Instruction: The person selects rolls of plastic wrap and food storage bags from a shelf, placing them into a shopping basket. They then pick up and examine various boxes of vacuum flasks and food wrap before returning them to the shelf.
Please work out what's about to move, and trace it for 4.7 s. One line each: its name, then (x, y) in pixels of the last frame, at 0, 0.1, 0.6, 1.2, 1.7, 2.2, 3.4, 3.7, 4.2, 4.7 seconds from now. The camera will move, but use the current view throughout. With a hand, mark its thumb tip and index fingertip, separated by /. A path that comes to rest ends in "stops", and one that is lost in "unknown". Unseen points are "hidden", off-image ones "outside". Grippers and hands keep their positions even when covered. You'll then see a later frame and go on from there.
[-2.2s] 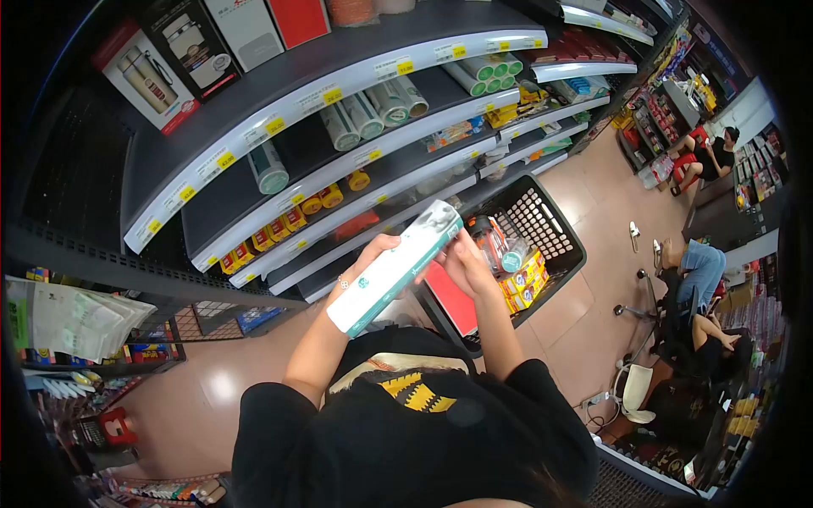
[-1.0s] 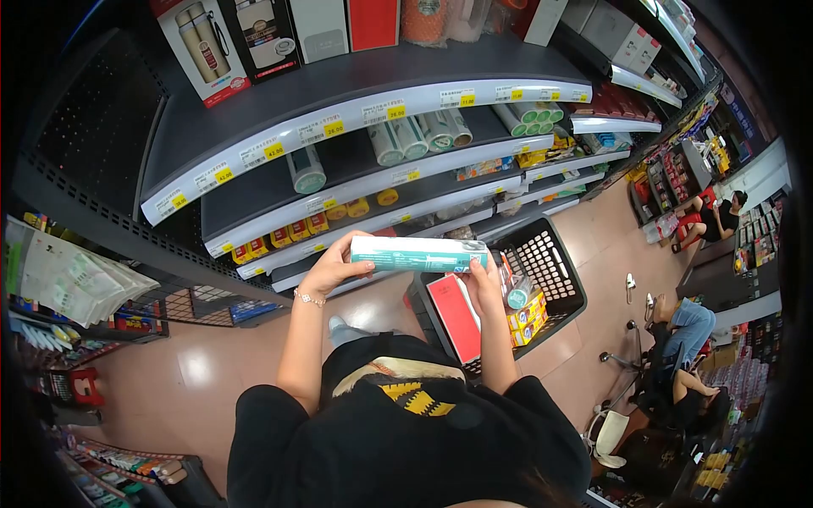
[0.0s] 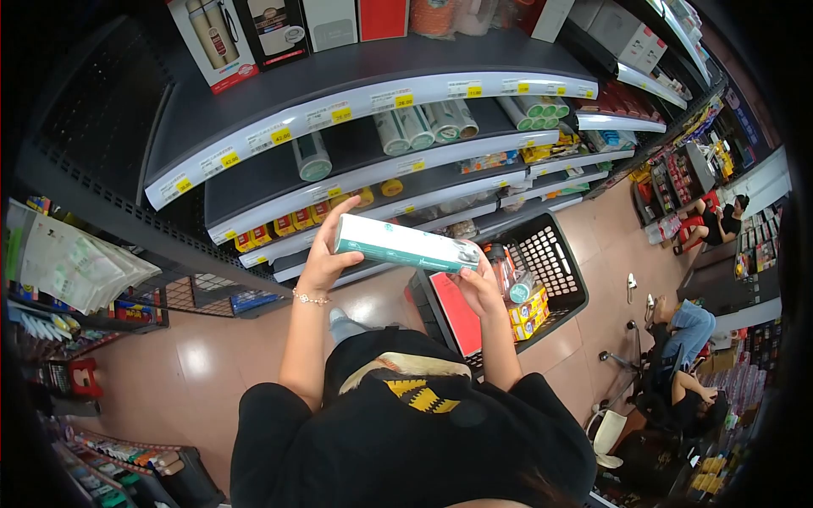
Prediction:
white and teal plastic wrap roll: (406, 244) (407, 242) (389, 249) (370, 170) (371, 136) (366, 136) (369, 147) (369, 147) (370, 139) (370, 139)
left hand: (366, 256)/(358, 204) (373, 260)/(366, 206) (400, 280)/(398, 229) (359, 201)/(388, 176) (358, 148)/(379, 126) (361, 155)/(372, 126) (386, 136)/(370, 113) (384, 138)/(368, 108) (422, 182)/(428, 162) (440, 298)/(449, 275)
right hand: (462, 269)/(461, 241) (464, 266)/(459, 243) (423, 285)/(412, 275) (420, 277)/(410, 271) (399, 265)/(388, 250) (398, 256)/(389, 244) (406, 277)/(400, 269) (408, 280)/(401, 273) (506, 297)/(504, 289) (501, 333)/(501, 330)

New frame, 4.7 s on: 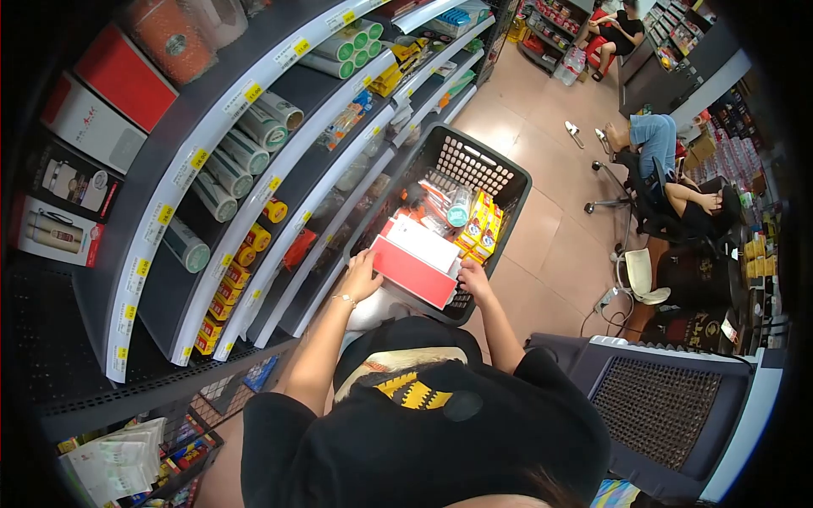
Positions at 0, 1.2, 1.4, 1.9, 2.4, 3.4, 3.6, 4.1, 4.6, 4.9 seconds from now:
white and dark red flask box: (423, 244) (415, 230) (424, 220) (389, 256) (332, 253) (239, 253) (248, 249) (275, 112) outside outside
left hand: (379, 277)/(374, 250) (379, 287)/(374, 256) (378, 283)/(372, 257) (388, 284)/(388, 242) (355, 261)/(306, 234) (276, 277)/(222, 250) (274, 279)/(222, 245) (238, 239)/(201, 185) (184, 207)/(162, 171) (189, 210)/(163, 167)
right hand: (459, 268)/(459, 263) (428, 256)/(443, 224) (435, 242)/(452, 208) (438, 271)/(406, 239) (386, 287)/(383, 222) (274, 315)/(290, 242) (267, 314)/(298, 253) (279, 184)/(345, 120) outside outside

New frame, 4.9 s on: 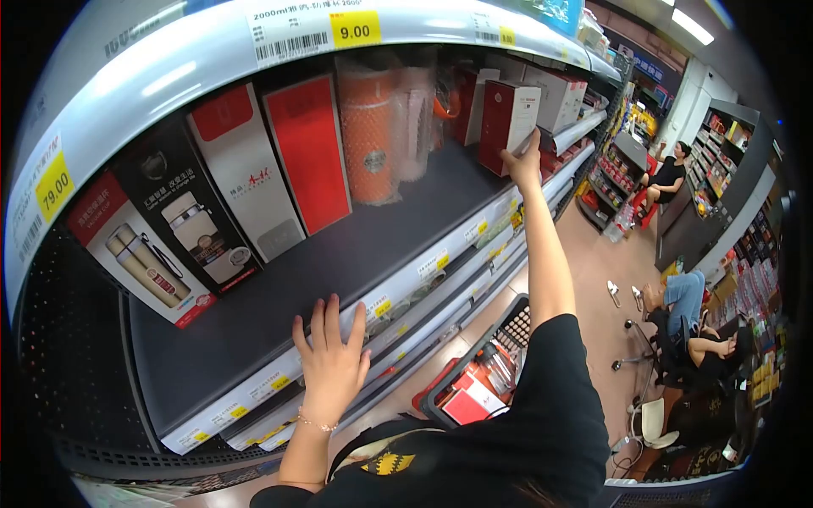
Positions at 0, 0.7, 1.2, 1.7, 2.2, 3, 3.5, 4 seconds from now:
left hand: (364, 354)/(359, 308) (364, 352)/(361, 308) (365, 352)/(360, 309) (370, 344)/(368, 310) (369, 343)/(372, 313) (441, 438)/(447, 427) (421, 460)/(416, 451) (423, 459)/(416, 449)
right hand: (500, 150)/(534, 125) (488, 145)/(522, 120) (526, 201)/(536, 187) (487, 425)/(494, 415) (484, 448)/(502, 429) (477, 440)/(491, 412) (475, 439)/(493, 403) (489, 422)/(497, 389)

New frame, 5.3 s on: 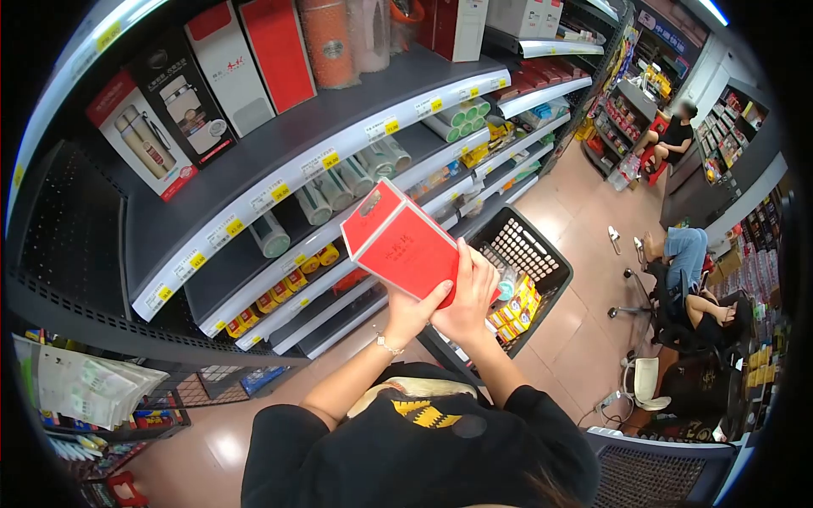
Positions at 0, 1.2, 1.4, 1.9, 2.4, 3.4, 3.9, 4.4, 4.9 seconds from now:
bright red flask box with grey edges: (406, 246) (330, 35) (323, 27) (300, 44) (304, 52) (305, 49) (307, 49) (309, 53) (306, 62)
left hand: (448, 284)/(430, 255) (299, 189)/(276, 131) (294, 185)/(282, 144) (297, 193)/(291, 148) (299, 193)/(294, 145) (299, 192)/(293, 146) (297, 191)/(291, 146) (299, 190)/(292, 146) (302, 190)/(297, 149)
right hand: (430, 285)/(466, 239) (286, 119)/(387, 63) (281, 99)/(371, 48) (279, 103)/(333, 46) (285, 104)/(331, 45) (285, 105)/(331, 50) (287, 108)/(334, 53) (297, 108)/(337, 60) (410, 168)/(403, 166)

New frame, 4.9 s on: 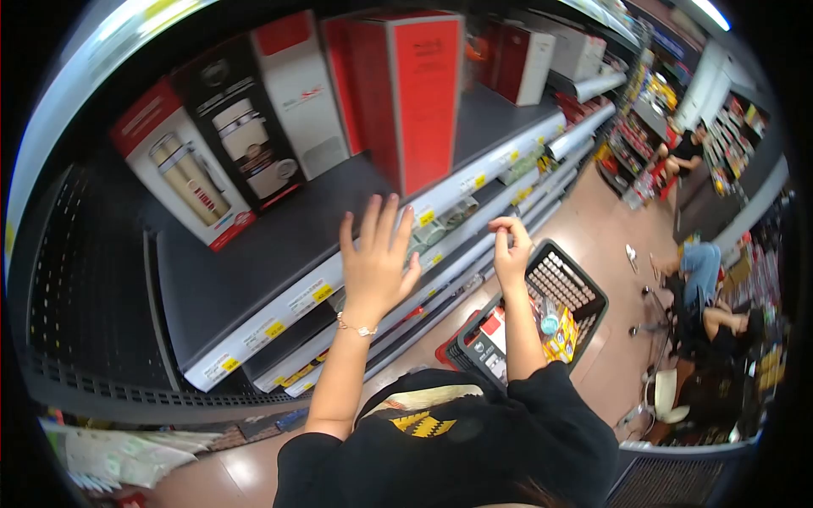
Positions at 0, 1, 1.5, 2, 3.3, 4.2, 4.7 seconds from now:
white bag roll with green fruit print: (549, 317) (549, 317) (549, 317) (550, 318) (536, 352) (488, 386) (465, 378)
left hand: (408, 255)/(409, 211) (466, 388)/(477, 360) (475, 386)/(484, 359) (484, 386)/(485, 358) (520, 327)/(534, 323) (456, 373)/(482, 361) (437, 392)/(449, 358)
right hand: (501, 226)/(494, 224) (505, 402)/(511, 391) (518, 402)/(514, 391) (558, 332)/(573, 314) (574, 378)/(590, 351) (540, 416)/(538, 387) (538, 415)/(547, 376)

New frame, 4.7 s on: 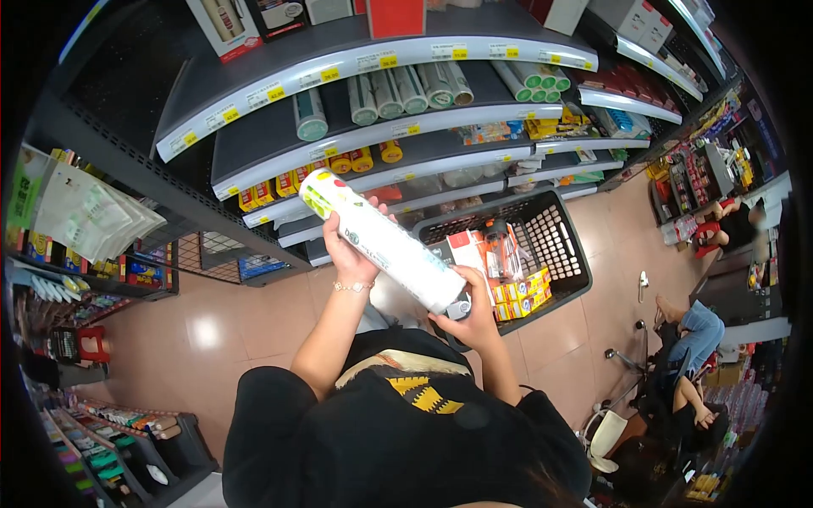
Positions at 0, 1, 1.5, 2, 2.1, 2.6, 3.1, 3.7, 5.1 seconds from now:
white bag roll with green fruit print: (384, 243) (359, 227) (320, 214) (283, 172) (283, 165) (279, 152) (286, 141) (299, 136) (307, 134)
left hand: (329, 214)/(362, 195) (319, 201)/(331, 195) (269, 188)/(295, 178) (257, 165)/(271, 159) (259, 163)/(273, 155) (269, 165)/(255, 136) (273, 142)/(271, 127) (284, 141)/(283, 125) (286, 140)/(290, 116)
right hand: (433, 315)/(457, 268) (419, 291)/(439, 245) (362, 275)/(373, 226) (305, 220)/(297, 177) (294, 205)/(287, 163) (278, 175)/(275, 139) (292, 149)/(279, 122) (309, 139)/(300, 110) (326, 125)/(309, 115)

